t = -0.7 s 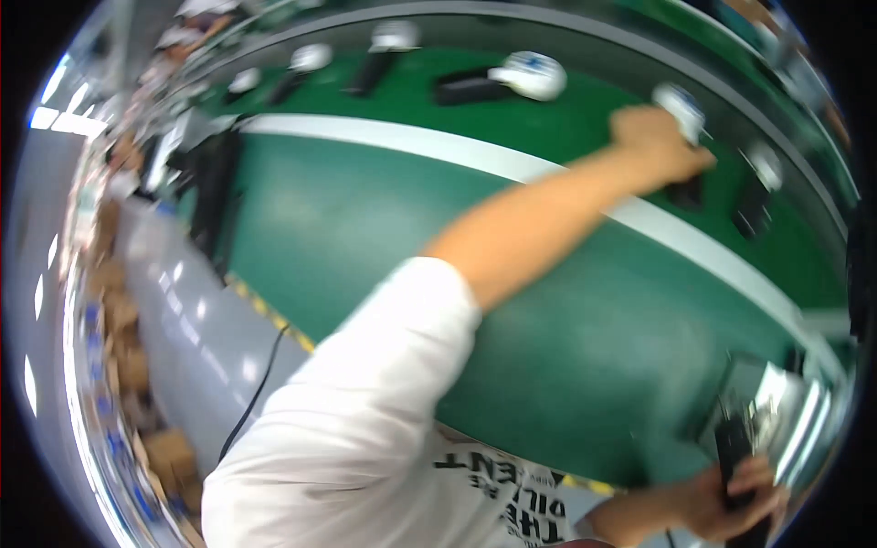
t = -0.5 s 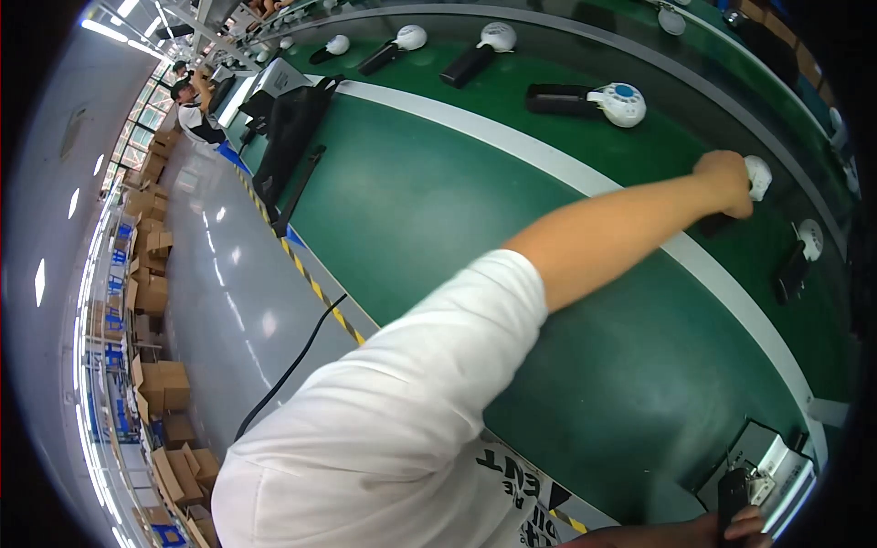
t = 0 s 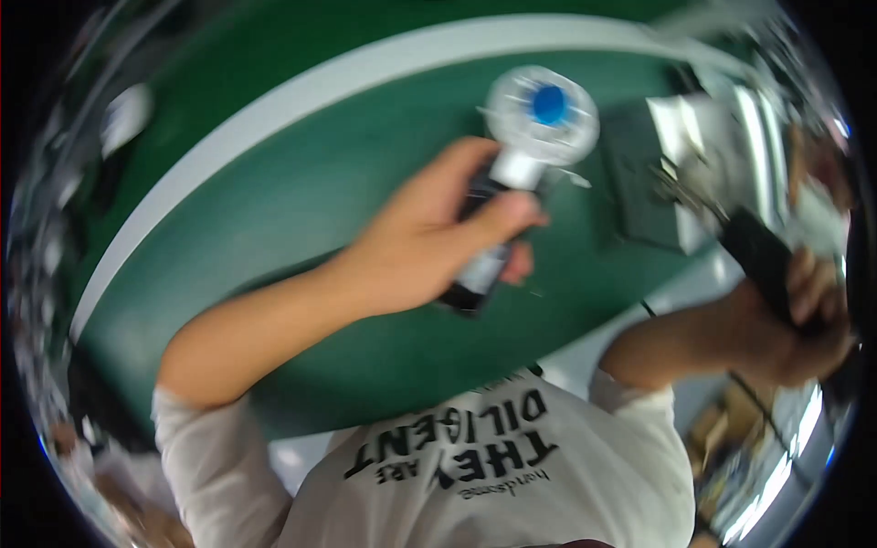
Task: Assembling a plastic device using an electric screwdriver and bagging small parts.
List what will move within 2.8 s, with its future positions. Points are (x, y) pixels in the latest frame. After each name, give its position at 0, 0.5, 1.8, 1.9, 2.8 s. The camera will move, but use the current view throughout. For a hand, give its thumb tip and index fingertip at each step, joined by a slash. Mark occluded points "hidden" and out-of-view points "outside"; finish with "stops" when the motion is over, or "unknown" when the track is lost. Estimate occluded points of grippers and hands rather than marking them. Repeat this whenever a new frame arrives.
white handheld fan with black handle: (515, 175) (527, 206) (535, 179) (535, 190) (547, 177)
black electric screwdriver: (767, 260) (765, 226) (706, 354) (749, 326) (672, 263)
left hand: (535, 197)/(531, 173) (529, 234)/(532, 201) (543, 212)/(530, 195) (543, 217)/(532, 198) (554, 207)/(540, 198)
right hand: (839, 352)/(833, 330) (847, 215)/(831, 246) (767, 474)/(743, 458) (806, 416)/(779, 419) (790, 334)/(758, 353)

